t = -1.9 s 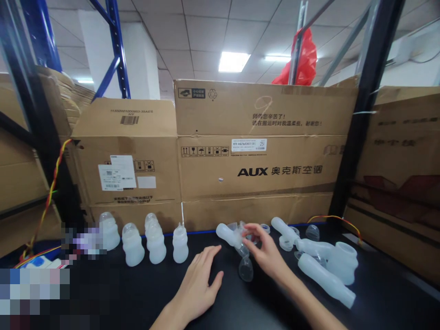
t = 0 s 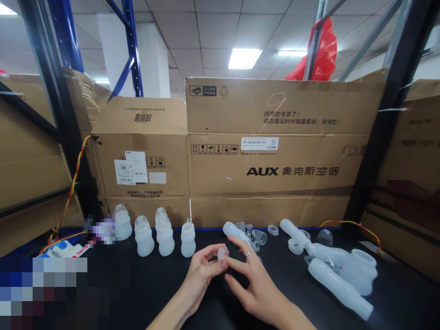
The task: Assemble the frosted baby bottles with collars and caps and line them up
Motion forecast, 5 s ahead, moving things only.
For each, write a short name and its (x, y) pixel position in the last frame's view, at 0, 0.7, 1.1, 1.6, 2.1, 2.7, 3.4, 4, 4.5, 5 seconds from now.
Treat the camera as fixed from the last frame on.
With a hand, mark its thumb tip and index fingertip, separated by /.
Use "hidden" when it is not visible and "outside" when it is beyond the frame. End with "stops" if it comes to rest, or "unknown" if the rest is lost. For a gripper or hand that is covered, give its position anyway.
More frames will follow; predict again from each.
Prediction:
frosted baby bottle: (234, 232) (234, 232) (234, 232) (236, 233) (239, 232) (224, 246) (234, 269) (235, 273) (234, 273) (238, 269)
bottle collar with nipple: (223, 254) (228, 262) (223, 270) (226, 274) (225, 272) (224, 272) (223, 252) (232, 257) (233, 260) (239, 257)
left hand: (227, 262)/(225, 247) (236, 279)/(233, 252) (232, 282)/(230, 259) (230, 287)/(230, 258) (229, 284)/(230, 261) (226, 284)/(223, 266) (226, 258)/(223, 247) (235, 267)/(232, 254) (235, 272)/(231, 264) (227, 255)/(220, 238)
right hand: (231, 278)/(220, 257) (231, 296)/(219, 264) (254, 255)/(248, 252) (245, 245)/(248, 230) (263, 232)/(264, 222) (236, 260)/(239, 254) (226, 280)/(232, 240) (225, 285)/(230, 246) (223, 288)/(224, 274) (223, 282)/(229, 277)

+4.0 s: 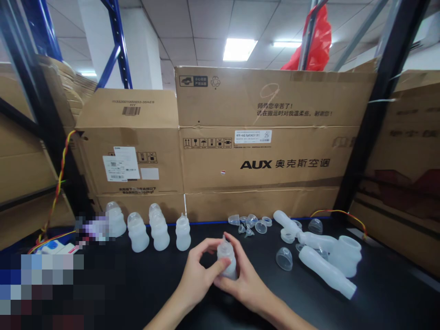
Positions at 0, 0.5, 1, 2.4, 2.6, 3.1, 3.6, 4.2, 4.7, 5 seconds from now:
frosted baby bottle: (228, 264) (226, 265) (230, 260) (212, 252) (212, 254) (213, 268) (212, 252) (212, 249) stops
bottle collar with nipple: (225, 249) (226, 252) (232, 248) (220, 246) (219, 247) (220, 264) (217, 243) (213, 234) stops
clear dome cap: (284, 258) (284, 258) (284, 258) (285, 262) (252, 243) (227, 261) (219, 237) (213, 227) stops
clear dome cap: (261, 226) (261, 226) (261, 226) (261, 226) (261, 226) (261, 226) (261, 226) (261, 226) (261, 226) (253, 233)
left hand: (228, 259)/(226, 246) (228, 263)/(224, 256) (220, 248)/(214, 231) (223, 257)/(219, 239) (216, 260)/(216, 254) (216, 274)/(217, 273) (223, 256)/(219, 255) (220, 255)/(211, 237) (187, 227)/(175, 216) (194, 229)/(188, 222)
right hand: (218, 276)/(223, 239) (217, 279)/(218, 266) (217, 273)/(223, 268) (281, 261)/(277, 247) (257, 251)/(253, 240) (226, 268)/(224, 261) (236, 235)/(230, 266) (232, 255)/(233, 261) (272, 237)/(262, 221) (260, 239)/(256, 230)

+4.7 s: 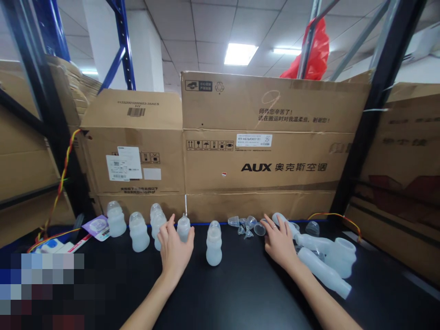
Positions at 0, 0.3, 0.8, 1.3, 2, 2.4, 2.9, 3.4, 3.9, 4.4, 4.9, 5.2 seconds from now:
frosted baby bottle: (214, 248) (214, 248) (214, 248) (214, 248) (214, 248) (214, 248) (214, 248) (197, 232) (191, 219) (206, 218) (206, 223) (200, 214)
bottle collar with nipple: (214, 234) (214, 234) (214, 234) (214, 234) (214, 234) (214, 234) (214, 234) (198, 219) (193, 207) (197, 214) (206, 212) (200, 205)
clear dome cap: (214, 226) (214, 226) (214, 226) (214, 226) (214, 226) (214, 226) (214, 226) (199, 214) (193, 201) (195, 211) (206, 207) (200, 201)
frosted baby bottle with nipple: (184, 230) (188, 232) (211, 242) (221, 261) (183, 225) (187, 228) (182, 227) stops
clear dome cap: (260, 229) (256, 231) (245, 228) (239, 258) (178, 213) (188, 216) (182, 212) stops
left hand: (189, 227)/(176, 216) (195, 229)/(189, 222) (206, 244)/(212, 235) (218, 262)/(227, 250) (185, 223)/(179, 219) (191, 228)/(180, 217) (249, 308)/(258, 264) (228, 260)/(220, 237) (219, 254)/(210, 235) (206, 236)/(206, 214) (208, 231)/(201, 226) (203, 224)/(197, 224)
right hand: (271, 238)/(261, 223) (260, 240)/(255, 231) (251, 237)/(250, 224) (235, 259)/(234, 258) (241, 235)/(238, 250) (233, 245)/(235, 261) (244, 231)/(241, 246) (266, 215)/(259, 225) (269, 214)/(261, 222) (265, 217)/(260, 224) (262, 221)/(259, 230) (254, 230)/(252, 231)

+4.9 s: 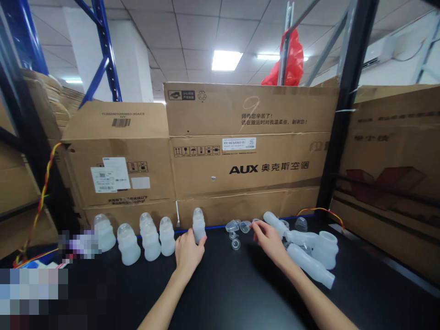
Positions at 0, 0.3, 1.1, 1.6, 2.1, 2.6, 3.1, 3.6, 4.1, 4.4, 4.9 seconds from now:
frosted baby bottle: (199, 229) (193, 221) stops
clear silicone nipple: (236, 245) (236, 245) (227, 253) (208, 264) (211, 260) (208, 269) (210, 273) (212, 266) (209, 267) (212, 269) (206, 246)
frosted collar ring: (276, 235) (276, 235) (276, 235) (269, 235) (232, 242) (214, 270) (214, 276) (215, 267) (208, 271) (214, 270) (206, 248)
frosted baby bottle: (274, 222) (274, 222) (274, 222) (274, 222) (274, 222) (274, 222) (274, 222) (274, 222) (274, 222) (272, 223) (265, 223)
left hand: (201, 237)/(194, 233) (197, 231)/(191, 231) (232, 257)/(233, 246) (206, 260)/(214, 263) (211, 259)/(212, 262) (215, 269)/(217, 264) (217, 274)/(211, 273) (220, 263)/(214, 263) (203, 270)/(206, 271) (208, 282)/(207, 280) (206, 270)/(209, 246)
right hand: (252, 223)/(251, 232) (246, 232)/(245, 234) (245, 235)/(240, 230) (271, 239)/(270, 241) (234, 250)/(232, 234) (218, 282)/(205, 264) (213, 290)/(208, 266) (212, 276)/(210, 259) (276, 232)/(278, 220) (288, 243)/(282, 222) (275, 226)/(273, 225)

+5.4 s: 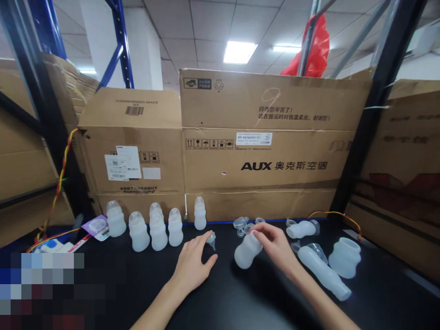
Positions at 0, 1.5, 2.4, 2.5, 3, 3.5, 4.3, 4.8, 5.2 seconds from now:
clear silicone nipple: (211, 240) (218, 245) (215, 253) (215, 252) (217, 261) (214, 261) (218, 261) (220, 251) (253, 243)
frosted collar ring: (211, 242) (221, 247) (219, 258) (220, 257) (224, 265) (222, 263) (225, 266) (226, 259) (258, 242)
frosted baby bottle: (247, 250) (229, 264) (231, 266) (233, 265) (238, 271) (234, 270) (236, 273) (228, 271) (234, 260)
left hand: (210, 256)/(211, 234) (221, 252)/(220, 245) (225, 250)/(217, 271) (226, 252)/(223, 266) (232, 277)/(230, 266) (232, 263)/(224, 268) (238, 284)/(238, 263) (233, 262)/(227, 256) (223, 250)/(222, 244)
right hand: (253, 231)/(250, 235) (221, 284)/(222, 264) (236, 268)/(227, 254) (236, 274)/(228, 259) (237, 290)/(233, 280) (236, 276)/(231, 269) (238, 294)/(230, 281) (232, 291)/(225, 271) (236, 271)/(234, 261)

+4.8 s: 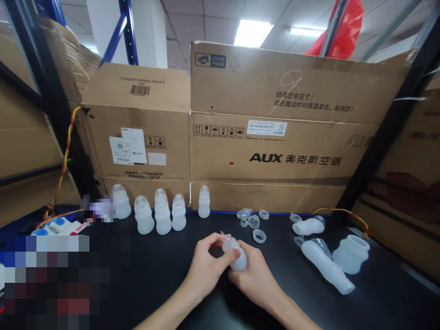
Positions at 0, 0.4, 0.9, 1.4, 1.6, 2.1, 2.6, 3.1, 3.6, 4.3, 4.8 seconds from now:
clear silicone nipple: (225, 237) (258, 232) (264, 220) (268, 210) (269, 207) (239, 243) (243, 242) (243, 249) (248, 260) (237, 234) (233, 236)
frosted collar ring: (230, 246) (264, 232) (276, 220) (284, 213) (270, 207) (235, 245) (235, 247) (237, 252) (240, 265) (230, 240) (226, 240)
frosted baby bottle: (238, 258) (244, 247) (222, 241) (228, 245) (224, 247) (221, 249) (222, 251) (223, 255) (225, 266) (221, 245) (216, 244)
left hand: (239, 249)/(232, 243) (229, 237)/(227, 231) (229, 239)/(223, 229) (234, 245)/(231, 236) (232, 246)/(230, 235) (233, 257)/(234, 243) (237, 259)/(237, 248) (238, 266)/(238, 253) (244, 284)/(236, 246) (229, 249)/(229, 234) (222, 252)/(222, 234)
right hand: (236, 276)/(229, 257) (240, 258)/(238, 248) (271, 219)/(272, 207) (285, 214)/(281, 209) (275, 210)/(272, 206) (242, 244)/(233, 241) (242, 247)/(240, 242) (242, 247)/(244, 255) (236, 253)/(240, 261) (257, 221)/(249, 213) (258, 223)/(255, 214)

